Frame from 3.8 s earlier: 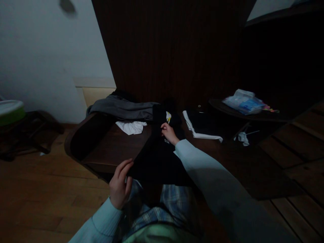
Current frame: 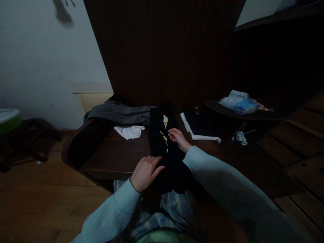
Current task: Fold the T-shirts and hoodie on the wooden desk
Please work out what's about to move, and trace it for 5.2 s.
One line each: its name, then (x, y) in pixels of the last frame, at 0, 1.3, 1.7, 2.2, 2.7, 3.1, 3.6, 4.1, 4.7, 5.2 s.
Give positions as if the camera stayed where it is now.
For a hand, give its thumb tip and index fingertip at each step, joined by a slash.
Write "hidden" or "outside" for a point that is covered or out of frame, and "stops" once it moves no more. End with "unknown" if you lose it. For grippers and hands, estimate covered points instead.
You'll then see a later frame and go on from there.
left hand: (165, 167)/(164, 158) (168, 151)/(167, 152) (172, 155)/(170, 146) (170, 153)/(171, 145) (166, 139)/(166, 133) (163, 138)/(162, 138) (163, 144)/(169, 140) (169, 155)/(171, 158) (164, 150)/(166, 150) (167, 151)/(169, 150)
right hand: (170, 131)/(169, 131) (165, 129)/(162, 127) (165, 130)/(168, 124) (181, 152)/(180, 146) (176, 143)/(173, 137) (181, 146)/(178, 143) (185, 170)/(180, 166) (189, 170)/(190, 170) (177, 172)/(174, 160) (189, 165)/(188, 153)

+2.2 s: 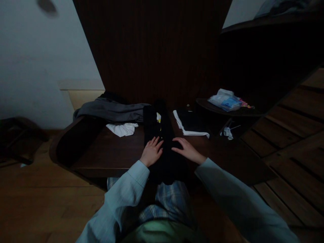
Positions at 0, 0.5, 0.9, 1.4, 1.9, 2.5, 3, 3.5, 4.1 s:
left hand: (162, 149)/(163, 141) (159, 136)/(158, 130) (155, 135)/(155, 135) (155, 140)/(161, 136) (161, 151)/(163, 153) (156, 146)/(158, 145) (159, 147)/(161, 146) (165, 154)/(164, 155) (163, 144)/(164, 138)
right hand: (172, 148)/(171, 142) (168, 140)/(165, 133) (172, 142)/(170, 139) (176, 164)/(172, 160) (179, 163)/(180, 164) (169, 166)/(165, 155) (180, 159)/(179, 148) (194, 168)/(187, 162) (186, 169)/(181, 157)

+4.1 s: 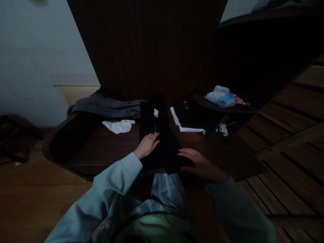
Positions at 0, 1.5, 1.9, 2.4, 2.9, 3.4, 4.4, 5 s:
left hand: (160, 141)/(160, 135) (159, 145)/(162, 141) (160, 148)/(163, 145) (162, 153)/(163, 141) (159, 147)/(161, 139) (156, 175)/(155, 161) (148, 173)/(152, 166) (150, 161)/(150, 160)
right hand: (182, 165)/(177, 154) (162, 127)/(157, 128) (162, 125)/(161, 125) (166, 121)/(161, 117) (168, 148)/(166, 138) (155, 140)/(155, 142) (153, 148)/(157, 152) (156, 134)/(154, 132)

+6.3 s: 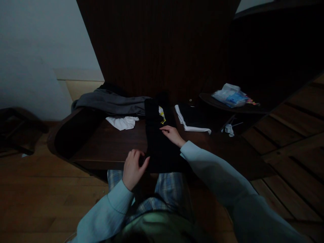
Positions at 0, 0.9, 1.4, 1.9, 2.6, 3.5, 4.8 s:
black T-shirt with yellow and white print: (163, 140) (164, 140) (163, 139) (161, 139) (161, 139) (162, 140) (162, 130)
left hand: (149, 158)/(146, 158) (159, 157)/(159, 152) (167, 169)/(169, 156) (167, 166)/(168, 162) (168, 158)/(167, 155) (142, 174)/(153, 165) (147, 134)/(143, 129)
right hand: (163, 131)/(159, 130) (164, 135)/(167, 135) (166, 125)/(167, 126) (158, 111)/(157, 111) (161, 108)/(161, 110) (191, 170)/(184, 159) (177, 136)/(180, 133)

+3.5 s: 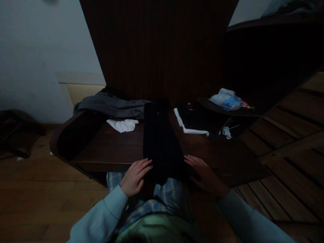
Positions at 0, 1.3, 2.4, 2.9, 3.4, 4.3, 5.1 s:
black T-shirt with yellow and white print: (162, 142) (161, 132) (160, 135) stops
left hand: (142, 175)/(153, 166) (147, 136)/(143, 131) (145, 159)/(145, 155) (149, 133)/(146, 132) (156, 135)/(153, 133) (156, 132)/(154, 131) (153, 132)/(154, 131)
right hand: (191, 171)/(183, 160) (176, 137)/(179, 134) (181, 156)/(179, 153) (173, 133)/(171, 132) (163, 135)/(164, 133) (162, 136)/(161, 135) (162, 134)/(161, 133)

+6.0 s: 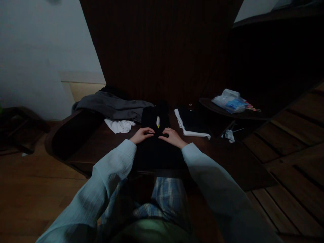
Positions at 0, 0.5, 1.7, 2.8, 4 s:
black T-shirt with yellow and white print: (158, 140) (158, 139) (140, 139) (143, 147) (145, 146)
left hand: (155, 135)/(154, 134) (149, 139)/(151, 130) (106, 141)/(103, 133) (114, 140)/(114, 131) (141, 130)/(139, 130)
right hand: (158, 138)/(161, 137) (168, 139)/(165, 134) (117, 169)/(115, 164) (184, 151)/(186, 150) (168, 132)/(164, 135)

